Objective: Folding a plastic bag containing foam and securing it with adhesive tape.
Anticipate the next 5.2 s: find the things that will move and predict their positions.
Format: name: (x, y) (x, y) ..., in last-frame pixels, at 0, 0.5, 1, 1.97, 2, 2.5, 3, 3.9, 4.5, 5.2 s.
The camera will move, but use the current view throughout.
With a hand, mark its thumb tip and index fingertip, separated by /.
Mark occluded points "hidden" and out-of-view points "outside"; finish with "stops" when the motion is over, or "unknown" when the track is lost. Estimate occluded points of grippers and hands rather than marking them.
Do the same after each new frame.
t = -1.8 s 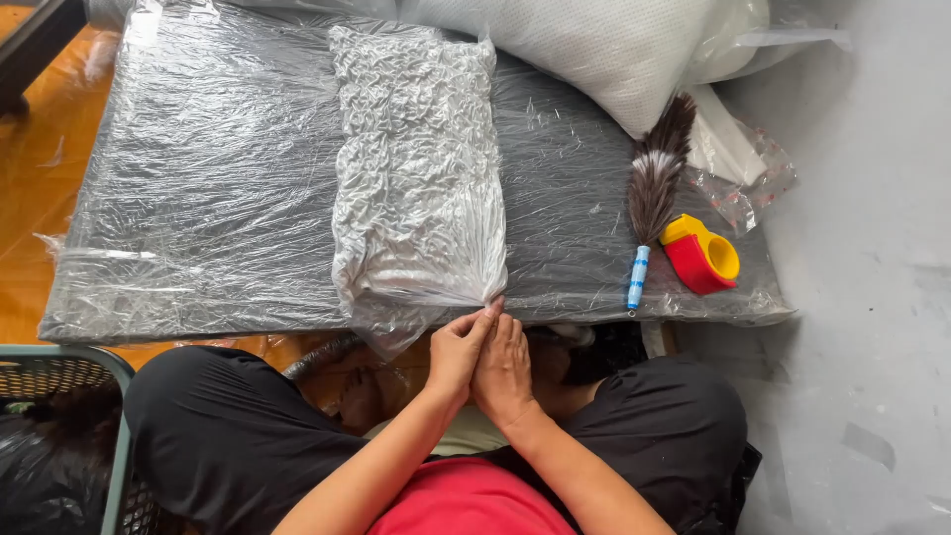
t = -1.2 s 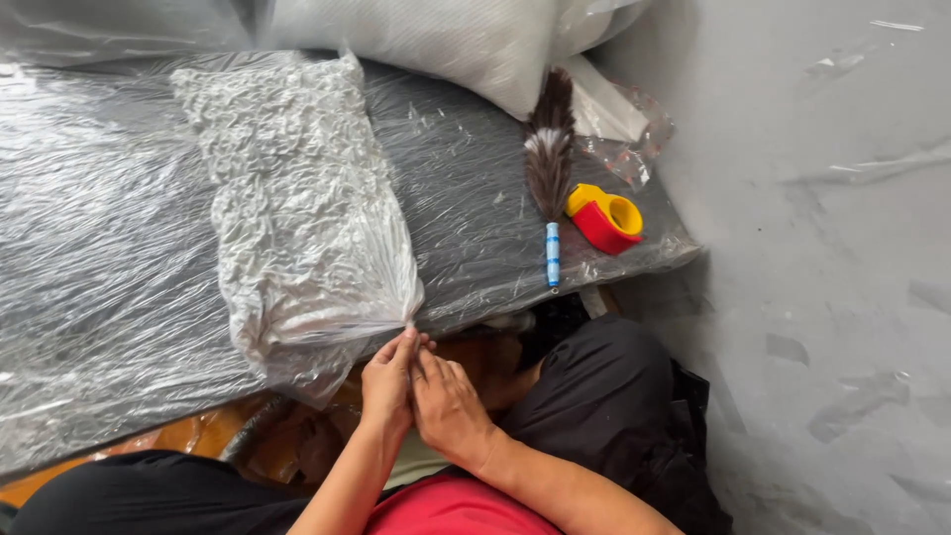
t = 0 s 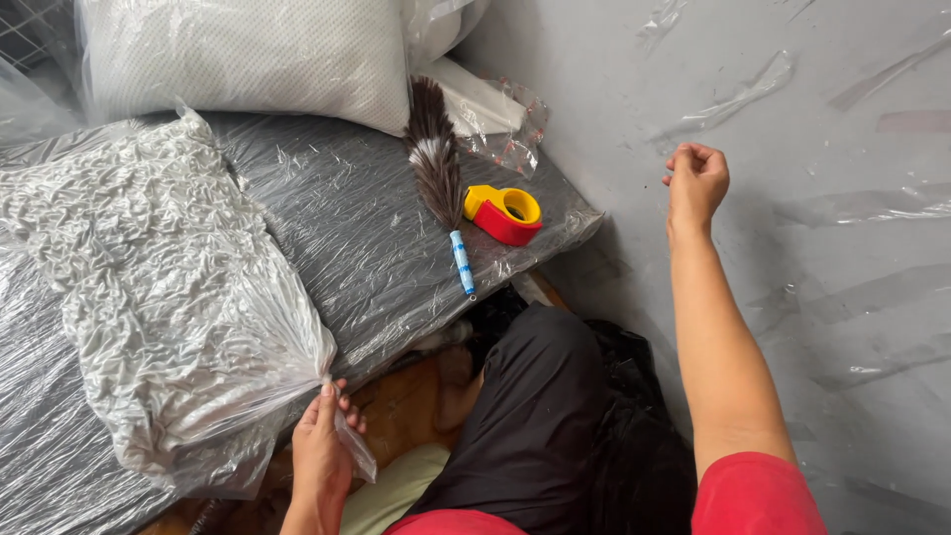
clear plastic bag containing white foam: (166, 294) (167, 288) (168, 292) (166, 283) (164, 284) (163, 288) (164, 291) (184, 309) stops
strip of clear adhesive tape: (663, 19) (663, 19) (660, 14) (673, 15) (674, 12) outside (631, 44) (326, 392) (329, 395) (335, 400)
left hand: (328, 386)/(345, 381) (327, 385)/(345, 382) (329, 392)/(344, 387) (329, 397)/(345, 391) (329, 396)/(345, 391) (329, 397)/(344, 392) (329, 392)/(344, 388) (320, 399)/(341, 397) (324, 395)/(344, 392) (283, 409)/(337, 393)
right hand: (687, 154)/(684, 150) (663, 72)/(657, 69) (667, 20)/(668, 31) (663, 23)/(666, 30) (661, 23)/(667, 30) outside (654, 33)/(658, 7) (361, 375)/(365, 383) (342, 377)/(353, 385) (368, 375)/(379, 379)

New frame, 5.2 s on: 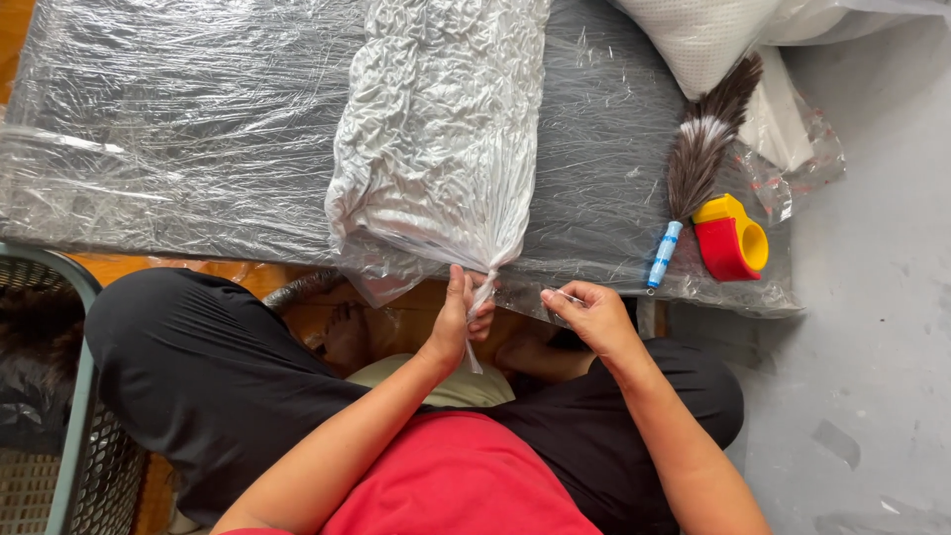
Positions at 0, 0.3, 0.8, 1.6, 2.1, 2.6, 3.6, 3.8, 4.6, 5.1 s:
clear plastic bag containing white foam: (440, 126) (439, 128) (440, 130) (438, 147) (438, 147) (436, 146) (432, 151) (439, 152) (443, 147) (443, 159)
strip of clear adhesive tape: (520, 297) (519, 301) (522, 302) (512, 310) (485, 304) (438, 307) (457, 313) (444, 321) (462, 318) (530, 321)
left hand: (452, 265)/(493, 284) (476, 268)/(497, 284) (481, 275)/(493, 290) (472, 291)/(470, 310) (465, 301)/(470, 328) (463, 316)/(460, 336) (465, 320)/(471, 325) (470, 324)/(473, 330) (474, 332)/(479, 333) (481, 343)/(489, 335)
right hand: (543, 294)/(547, 304) (542, 304)/(545, 311) (551, 303)/(553, 309) (546, 306)/(543, 314) (488, 298)/(495, 315) (433, 312)/(430, 309) (423, 354)/(413, 337) (502, 337)/(527, 353) (418, 334)/(423, 338) (574, 287)/(560, 283)

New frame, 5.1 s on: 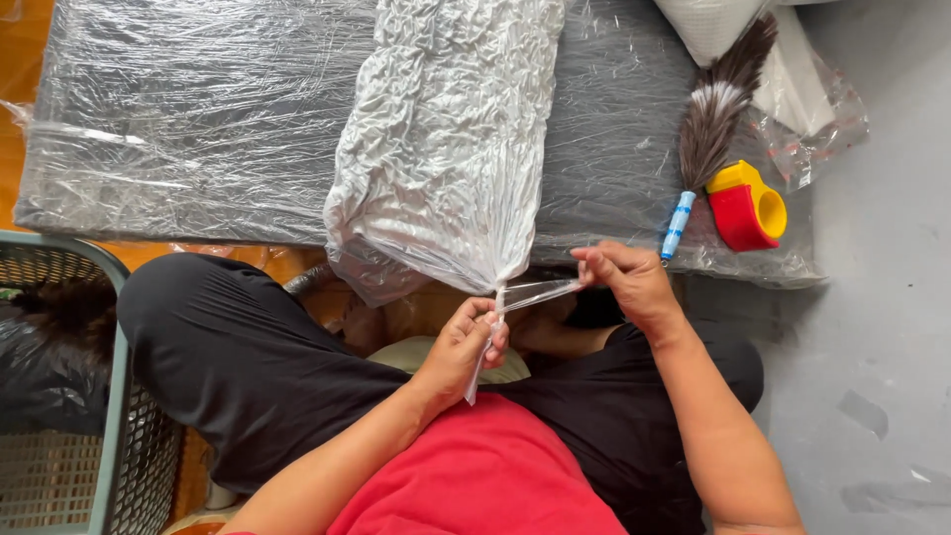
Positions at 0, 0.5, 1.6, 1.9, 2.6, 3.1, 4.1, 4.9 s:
clear plastic bag containing white foam: (449, 134) (455, 133) (452, 128) (453, 132) (471, 208) (493, 265) (489, 188) (451, 137)
strip of clear adhesive tape: (541, 291) (531, 315) (538, 315) (553, 316) (530, 309) (528, 278) (550, 294) (524, 308)
left hand: (493, 315)/(501, 308) (502, 298)/(498, 310) (492, 297)/(498, 299) (495, 295)/(497, 301) (475, 288)/(473, 305) (488, 288)/(482, 301) (492, 288)/(486, 305) (493, 291)/(500, 301)
right hand: (584, 255)/(570, 252) (554, 323)/(549, 316) (581, 327)/(574, 318) (602, 320)/(599, 314) (848, 472)/(838, 463) outside (658, 508)/outside (553, 314)/(544, 312)

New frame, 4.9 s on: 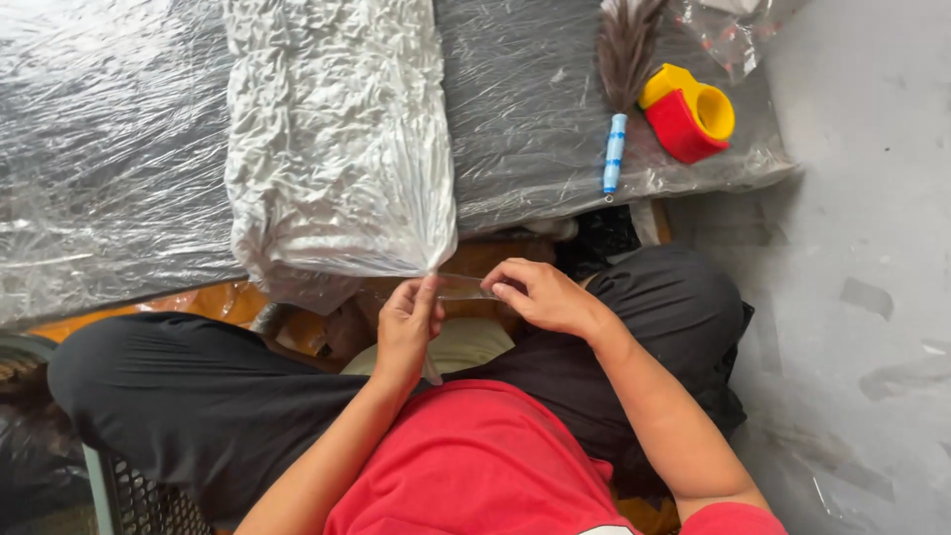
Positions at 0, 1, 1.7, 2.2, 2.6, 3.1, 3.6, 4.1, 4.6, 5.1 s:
clear plastic bag containing white foam: (339, 131) (333, 130) (336, 128) (331, 131) (336, 134) (343, 140) (342, 144) (340, 148) stops
strip of clear adhesive tape: (464, 287) (422, 291) (341, 311) (342, 331) (454, 302) (499, 286) (494, 290) (482, 290) (486, 296) (489, 301)
left hand: (431, 277)/(444, 284) (428, 289)/(451, 296) (437, 296)/(449, 296) (438, 311)/(440, 294) (441, 300)/(446, 289) (443, 299)/(455, 291) (452, 295)/(457, 301) (458, 292)/(462, 293) (456, 304)/(461, 295) (464, 294)/(463, 290)
right hand: (493, 286)/(487, 286) (450, 291)/(452, 286) (384, 348)/(370, 299) (369, 331)/(360, 320) (487, 310)/(477, 296) (514, 295)/(506, 274) (528, 290)/(511, 287) (525, 288)/(506, 284) (530, 301)/(521, 287) (532, 304)/(520, 290)

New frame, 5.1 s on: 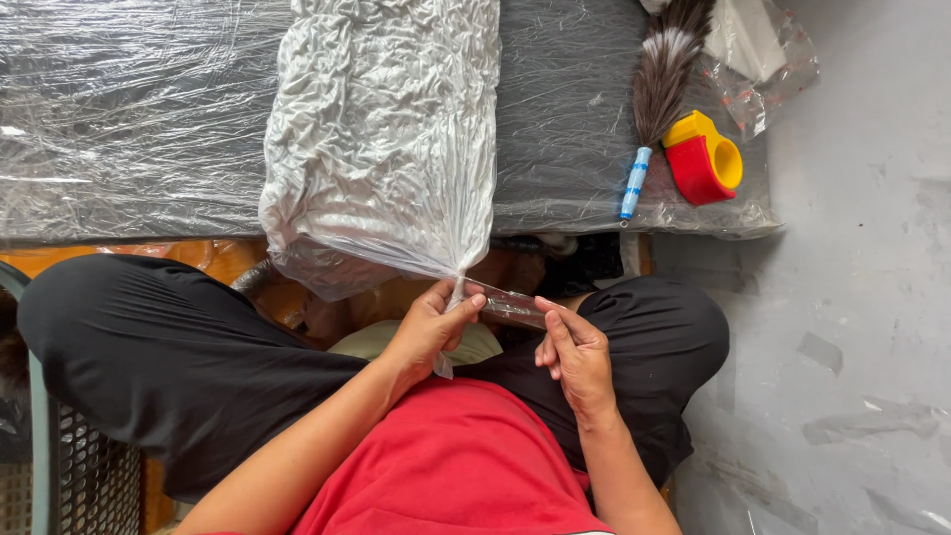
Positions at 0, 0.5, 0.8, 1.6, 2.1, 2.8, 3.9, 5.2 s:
strip of clear adhesive tape: (507, 305) (511, 302) (507, 307) (511, 308) (516, 303) (516, 300) (491, 293) (499, 306)
right hand: (550, 314)/(538, 299) (555, 317)/(539, 303) (550, 323)/(534, 312) (538, 331)/(534, 323) (550, 322)/(545, 314) (562, 309)/(556, 301) (498, 303)/(497, 290) (522, 310)/(520, 298)

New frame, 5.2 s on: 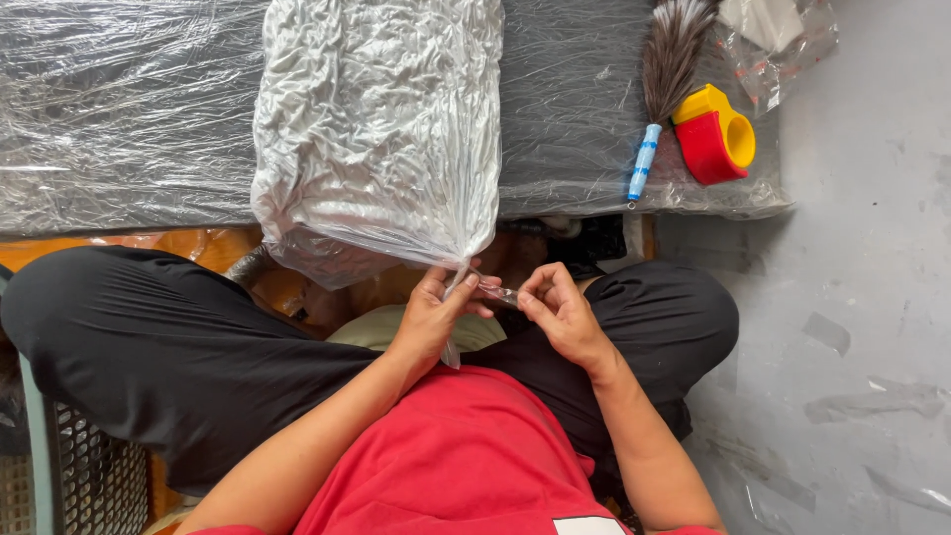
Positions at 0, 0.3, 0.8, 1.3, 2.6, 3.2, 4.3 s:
clear plastic bag containing white foam: (380, 123) (381, 120) (384, 117) (381, 119) (378, 105) (377, 102) (386, 93)
strip of clear adhesive tape: (501, 294) (507, 297) (509, 293) (508, 294) (433, 283) (389, 290) (360, 301)
left hand: (475, 278)/(479, 260) (477, 278)/(482, 260) (479, 277)/(482, 258) (476, 276)/(482, 259) (461, 285)/(500, 299) (466, 287)/(469, 334) (443, 294)/(449, 280)
right hand: (525, 298)/(523, 286) (531, 298)/(520, 299) (536, 290)/(538, 315) (540, 306)/(521, 307) (446, 284)/(440, 287) (418, 285)/(421, 282) (373, 297)/(392, 299)

